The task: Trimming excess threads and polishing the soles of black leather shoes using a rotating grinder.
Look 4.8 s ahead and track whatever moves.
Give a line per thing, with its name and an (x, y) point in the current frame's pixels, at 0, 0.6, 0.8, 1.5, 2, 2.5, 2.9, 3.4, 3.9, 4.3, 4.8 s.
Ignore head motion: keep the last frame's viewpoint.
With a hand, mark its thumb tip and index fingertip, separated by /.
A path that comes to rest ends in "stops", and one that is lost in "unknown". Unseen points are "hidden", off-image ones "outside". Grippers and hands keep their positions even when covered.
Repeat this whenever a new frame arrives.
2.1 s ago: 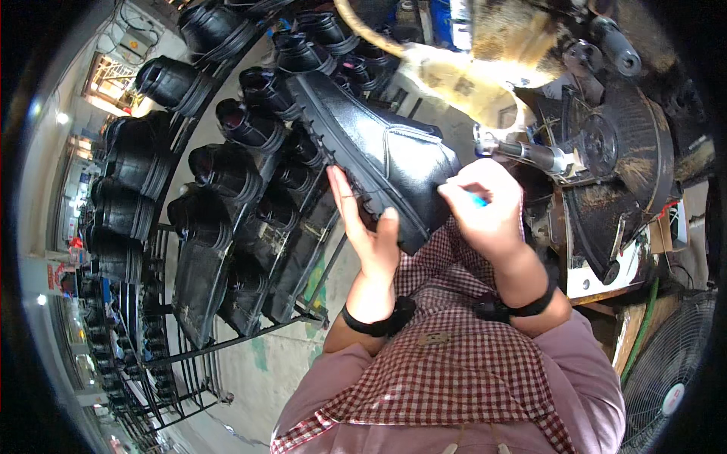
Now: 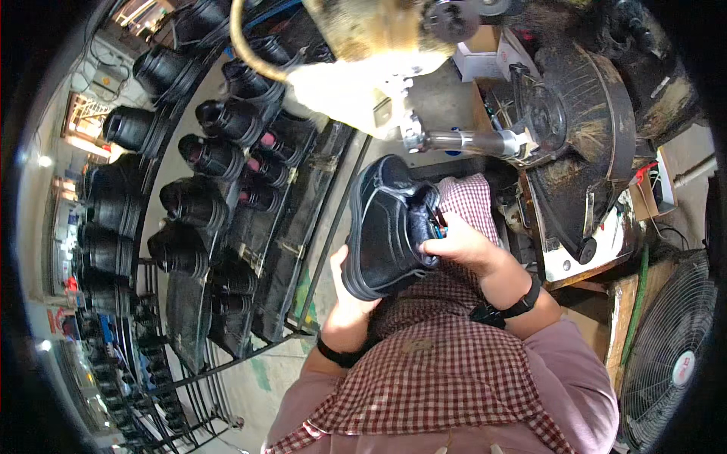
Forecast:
black leather shoe: (389, 227) (427, 132) (431, 133) (439, 128) (443, 167) (439, 162) (433, 142) (433, 127) (441, 148) (456, 171) (461, 176)
blue-handled thread snips: (437, 227) (472, 173) (482, 178) (493, 160) (502, 167) hidden hidden hidden hidden (487, 193) (510, 154)
left hand: (331, 241)/(356, 216) (377, 127)/(376, 114) (372, 129)/(381, 116) (364, 130)/(388, 122) (413, 224)/(385, 165) (415, 227)/(385, 155) (402, 168)/(373, 124) (401, 137)/(394, 113) (365, 102)/(390, 94) (382, 145)/(381, 101) (424, 219)/(397, 167)
right hand: (420, 241)/(411, 233) (451, 171)/(446, 158) (443, 186)/(441, 165) (462, 153)/(482, 163) (471, 159)/(488, 172) (482, 142)/(474, 131) (473, 125)/(464, 97) (465, 112)/(455, 93) (470, 147)/(468, 138) (477, 180)/(471, 148) (499, 153)/(472, 147)

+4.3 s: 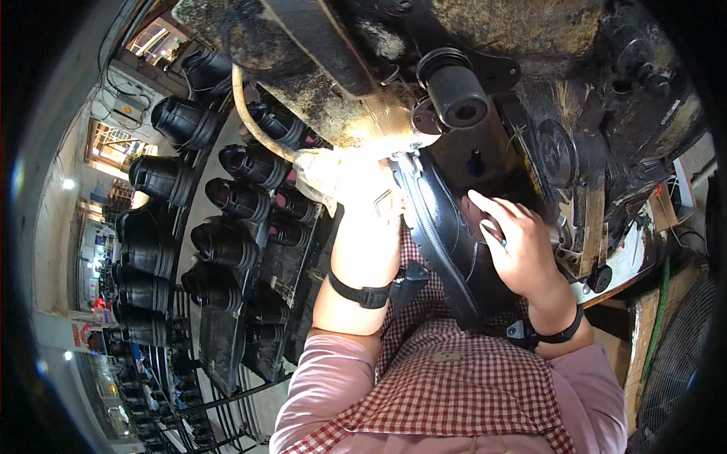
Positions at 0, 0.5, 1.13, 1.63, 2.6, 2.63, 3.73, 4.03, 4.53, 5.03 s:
black leather shoe: (454, 241) (463, 240) (445, 210) (437, 195) (322, 242) (320, 242) (282, 279) (276, 277) stops
black leather shoe: (287, 233) (287, 233) (287, 233) (287, 233) (287, 233) (287, 233) (287, 233) (285, 232) (381, 249) (376, 245)
blue-handled thread snips: (498, 236) (518, 196) (515, 219) (532, 211) (419, 263) (428, 257) (471, 241) (458, 243) (434, 247) (493, 215)
left hand: (395, 201)/(389, 160) (438, 266)/(412, 214) (382, 191)/(369, 164) (396, 187)/(400, 147) (373, 261)/(320, 234) (370, 262)/(321, 234) (290, 286)/(295, 276) (303, 223)/(286, 224) (422, 298)/(408, 299) (359, 279)/(330, 232)
right hand: (488, 224)/(480, 193) (507, 198)/(481, 192) (504, 212)/(482, 188) (537, 211)/(527, 205) (402, 258)/(411, 250) (404, 256)/(412, 248) (473, 255)/(455, 226) (460, 247)/(431, 218) (414, 264)/(426, 264) (469, 204)/(475, 208)

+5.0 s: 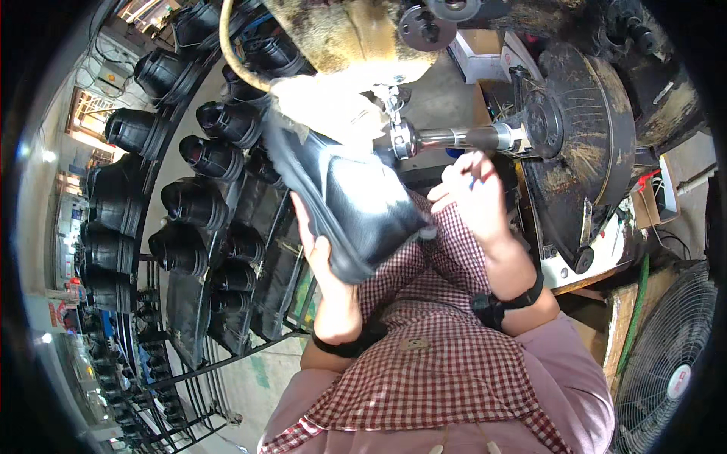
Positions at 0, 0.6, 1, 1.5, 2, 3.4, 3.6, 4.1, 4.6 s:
black leather shoe: (346, 199) (419, 143) (421, 143) (422, 135) (418, 171) (416, 153) (419, 147) (432, 177) (442, 195)
blue-handled thread snips: (473, 182) (473, 186) (474, 182) (479, 170) (491, 175) hidden hidden (467, 178) hidden
left hand: (326, 236)/(299, 189) (361, 143)/(363, 120) (341, 127)/(370, 116) (355, 134)/(370, 117) (346, 156)/(378, 143) (388, 177)/(378, 139) (373, 149)/(378, 123) (371, 135)/(360, 111) (412, 197)/(379, 146)
right hand: (448, 167)/(454, 173) (427, 197)/(433, 171) (430, 193)/(436, 167) (439, 175)/(445, 152) (457, 168)/(480, 176) (455, 126)/(445, 99) (458, 126)/(451, 113) (464, 177)/(463, 163) (472, 176)/(459, 146)

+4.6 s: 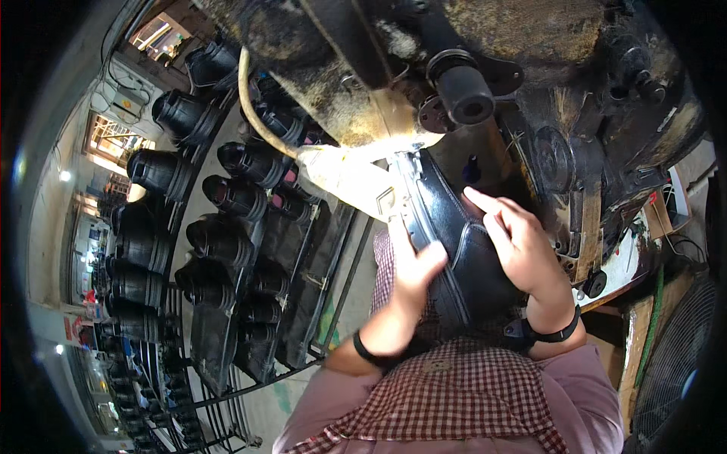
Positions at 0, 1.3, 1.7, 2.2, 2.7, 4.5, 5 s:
black leather shoe: (460, 244) (439, 194) (351, 216) (348, 225) (314, 246) (280, 249) (280, 249)
black leather shoe: (289, 204) (289, 204) (289, 204) (289, 204) (289, 204) (409, 211) (437, 201)
blue-handled thread snips: hidden hidden hidden (445, 244) (437, 254) (493, 191) (487, 229)
left hand: (433, 243)/(400, 191) (385, 178)/(384, 150) (342, 248)/(314, 213) (316, 273)/(320, 224) (296, 270)/(309, 248) (361, 229)/(343, 191) (387, 190)/(385, 170)
right hand: (488, 217)/(475, 189) (528, 206)/(515, 203) (456, 239)/(463, 233) (419, 240)/(420, 230) (427, 261)/(421, 237) (466, 188)/(462, 187) (450, 239)/(454, 219)

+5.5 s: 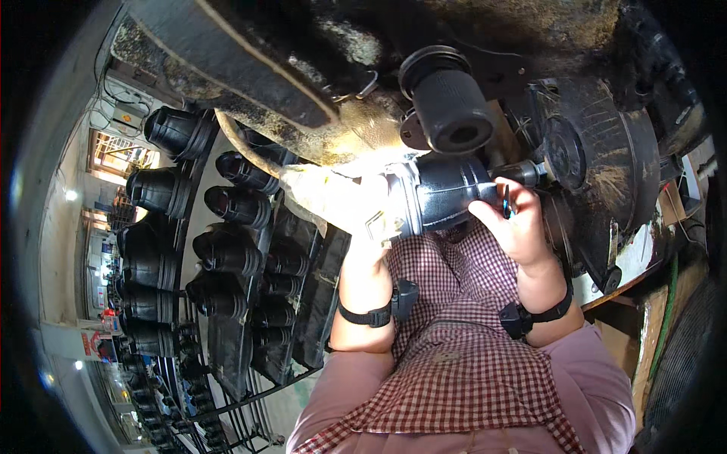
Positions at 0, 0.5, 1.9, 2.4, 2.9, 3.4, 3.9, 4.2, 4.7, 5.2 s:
black leather shoe: (443, 195) (446, 235) (437, 200) (447, 213) (461, 245) (452, 244) (440, 214) (442, 198) (343, 240) (325, 259)
blue-handled thread snips: (505, 204) (522, 210) hidden hidden hidden (523, 205) (507, 238) (523, 217) (483, 233) (431, 267)
left hand: (368, 190)/(391, 177) (399, 234)/(392, 205) (400, 205)/(411, 168) (377, 157)/(402, 137) (392, 216)/(388, 175) (426, 270)/(406, 206) (393, 206)/(378, 168) (391, 185)/(382, 157) (344, 256)/(312, 218) (328, 286)/(332, 226)
right hand: (469, 205)/(479, 199) (488, 205)/(505, 216) (476, 153)/(463, 130) (490, 182)/(491, 181) (491, 218)/(483, 188) (509, 200)/(482, 192) (504, 205)/(484, 178) (534, 188)/(512, 183) (456, 239)/(463, 234) (420, 259)/(415, 247)

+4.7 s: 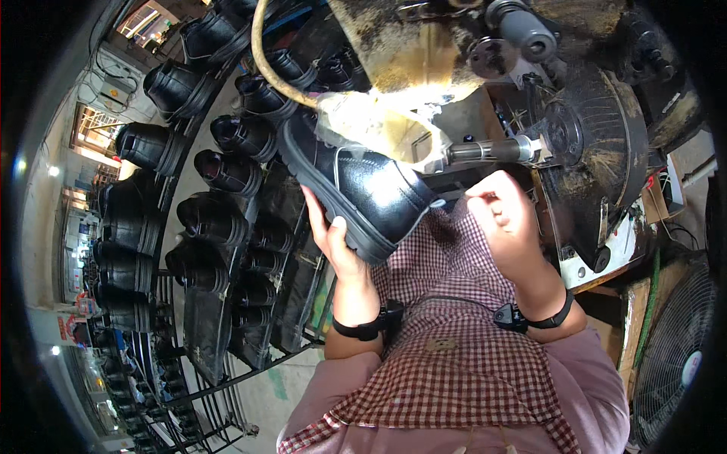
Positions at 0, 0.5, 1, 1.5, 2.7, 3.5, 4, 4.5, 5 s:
black leather shoe: (358, 191) (336, 208) (291, 201) (283, 198) stops
black leather shoe: hidden hidden (297, 155) (304, 150) (418, 170) (463, 148) (456, 180) (459, 194) (452, 182)
blue-handled thread snips: (491, 199) (436, 233) (444, 215) (436, 208) (508, 144) (509, 171) (514, 182) hidden hidden
left hand: (348, 216)/(314, 179) (329, 248)/(334, 189) (288, 225)/(302, 207) (315, 158)/(299, 156) (374, 204)/(345, 164) (397, 155)/(402, 135) (368, 171)/(396, 162) (443, 270)/(409, 190) (424, 193)/(414, 160)
right hand: (465, 202)/(471, 199) (424, 224)/(421, 212) (437, 222)/(435, 206) (424, 219)/(423, 201) (488, 133)/(481, 136) (469, 174)/(476, 158) (484, 176)/(508, 186) (512, 152)/(493, 152) (488, 146)/(481, 118)

